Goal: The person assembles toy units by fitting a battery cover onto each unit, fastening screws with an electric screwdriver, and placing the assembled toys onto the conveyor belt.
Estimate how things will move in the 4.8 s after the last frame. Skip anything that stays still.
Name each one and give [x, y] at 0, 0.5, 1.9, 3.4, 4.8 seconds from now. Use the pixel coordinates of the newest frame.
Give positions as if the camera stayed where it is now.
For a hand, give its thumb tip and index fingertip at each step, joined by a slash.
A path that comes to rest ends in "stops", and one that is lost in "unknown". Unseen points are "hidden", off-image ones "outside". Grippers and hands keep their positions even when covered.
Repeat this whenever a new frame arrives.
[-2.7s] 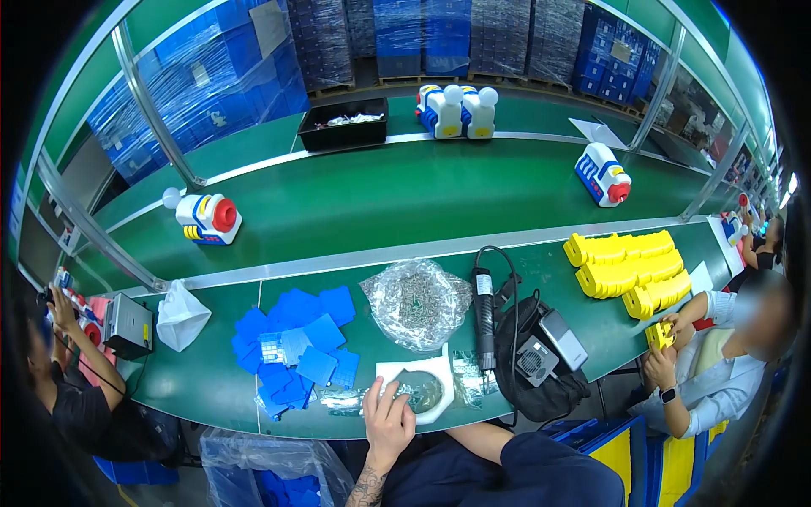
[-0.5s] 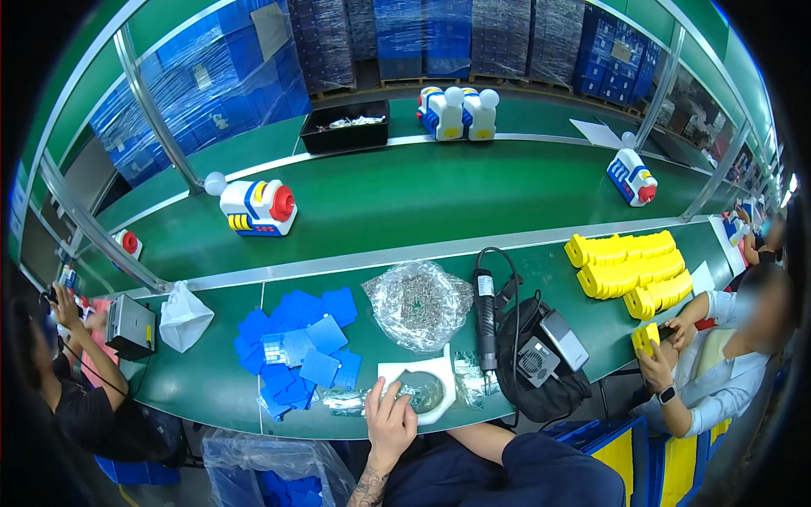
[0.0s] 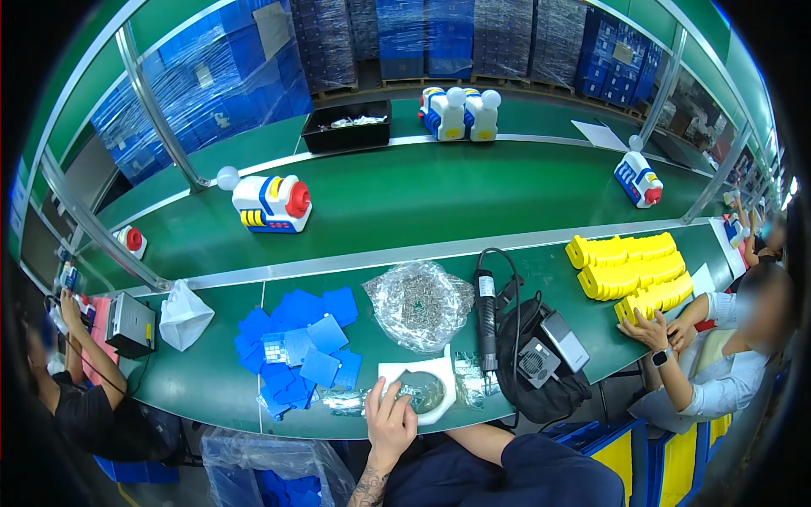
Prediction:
white and blue toy with red nozzle: [272, 204] [272, 204] [295, 192] [408, 391] [387, 405]
left hand: [408, 407]/[408, 399] [408, 407]/[408, 399] [408, 408]/[403, 399] [408, 377]/[377, 333] [330, 381]/[301, 353]

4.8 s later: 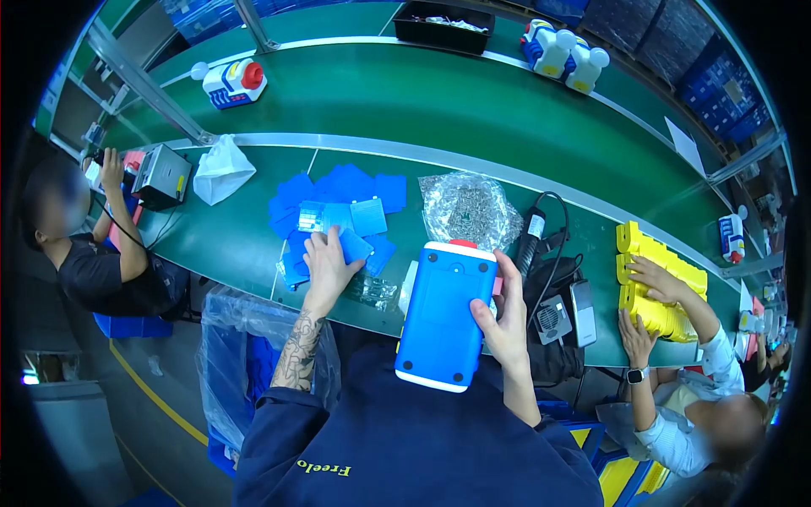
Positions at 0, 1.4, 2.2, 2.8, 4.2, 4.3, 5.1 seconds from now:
white and blue toy with red nozzle: [446, 314] [434, 251] [455, 205] [537, 120] [583, 148] [583, 149] [577, 137]
left hand: [356, 264]/[337, 229] [415, 300]/[415, 241] [456, 274]/[500, 271] [352, 276]/[355, 254] [335, 289]/[340, 283] stops
right hand: [471, 303]/[498, 255] [537, 305]/[484, 253] [511, 229]/[522, 216] [530, 119]/[562, 128] [559, 112]/[598, 112] [560, 112]/[596, 110] [547, 74]/[555, 66]

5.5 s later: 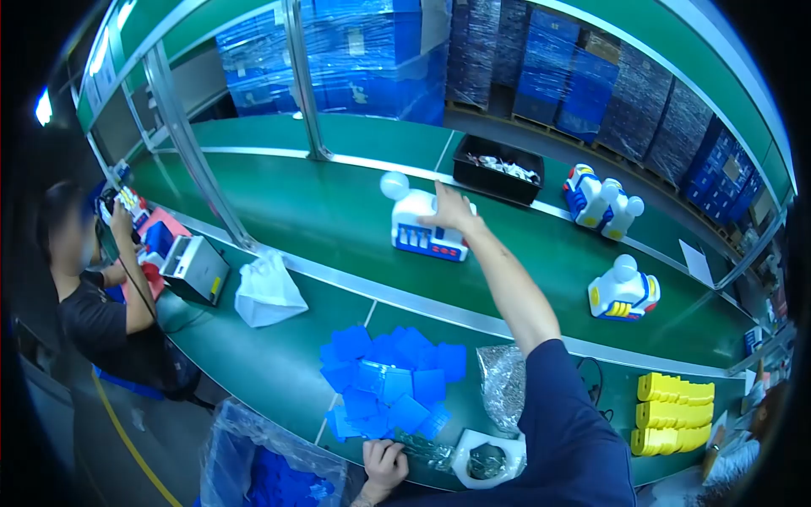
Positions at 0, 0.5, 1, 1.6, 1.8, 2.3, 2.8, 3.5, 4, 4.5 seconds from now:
white and blue toy with red nozzle: [431, 226] [498, 301] [594, 487] [529, 486] [530, 484] [533, 490] [531, 489] [533, 485] [548, 487] [543, 488]
blue square battery cover: [430, 387] [430, 387] [430, 387] [430, 387] [430, 387] [430, 387] [432, 384] [462, 398] [504, 446] [531, 467]
left hand: [395, 450]/[401, 447] [396, 454]/[402, 451] [403, 425]/[397, 406] [449, 431]/[465, 414] [493, 451]/[478, 416] [520, 469]/[501, 429] [441, 395]/[427, 375] [465, 414]/[465, 394] [507, 451]/[510, 429] [537, 470]/[550, 452]
right hand: [425, 228]/[441, 186] [467, 298]/[468, 255] [576, 487]/[583, 496] [558, 472]/[565, 445] [552, 461]/[550, 436] [540, 472]/[563, 436] [549, 462]/[563, 430] [546, 455]/[550, 426] [551, 457]/[559, 430] [551, 457]/[559, 431]

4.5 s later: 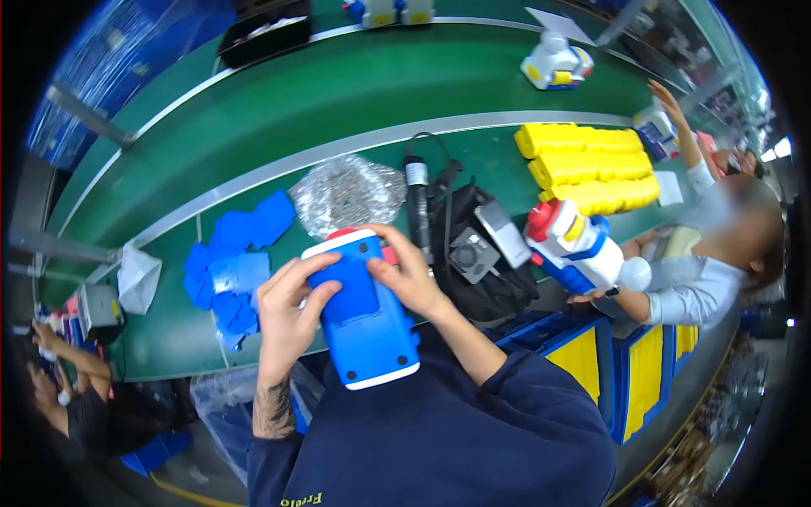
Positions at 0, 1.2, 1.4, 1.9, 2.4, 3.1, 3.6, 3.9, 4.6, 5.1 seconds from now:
blue square battery cover: [345, 286] [360, 296] [360, 296] [354, 297] [353, 292] [357, 300] stops
black electric screwdriver: [419, 210] [419, 210] [419, 210] [418, 210] [447, 206] [433, 250] [448, 260] [500, 233] [508, 271] [447, 284]
left hand: [337, 288]/[333, 259] [344, 284]/[326, 243] [338, 279]/[325, 244] [325, 274]/[317, 243] [330, 277]/[321, 243] [338, 214]/[341, 199] [341, 204]/[343, 199] [297, 215]/[293, 211] [311, 265]/[303, 259] [313, 279]/[302, 275]
right hand: [367, 265]/[367, 229] [363, 264]/[360, 233] [364, 263]/[360, 231] [413, 207]/[432, 179] [442, 184]/[440, 165] [456, 204]/[407, 205] [484, 211]/[431, 199] [560, 229]/[483, 174] [559, 365]/[522, 179] [531, 395]/[508, 190]

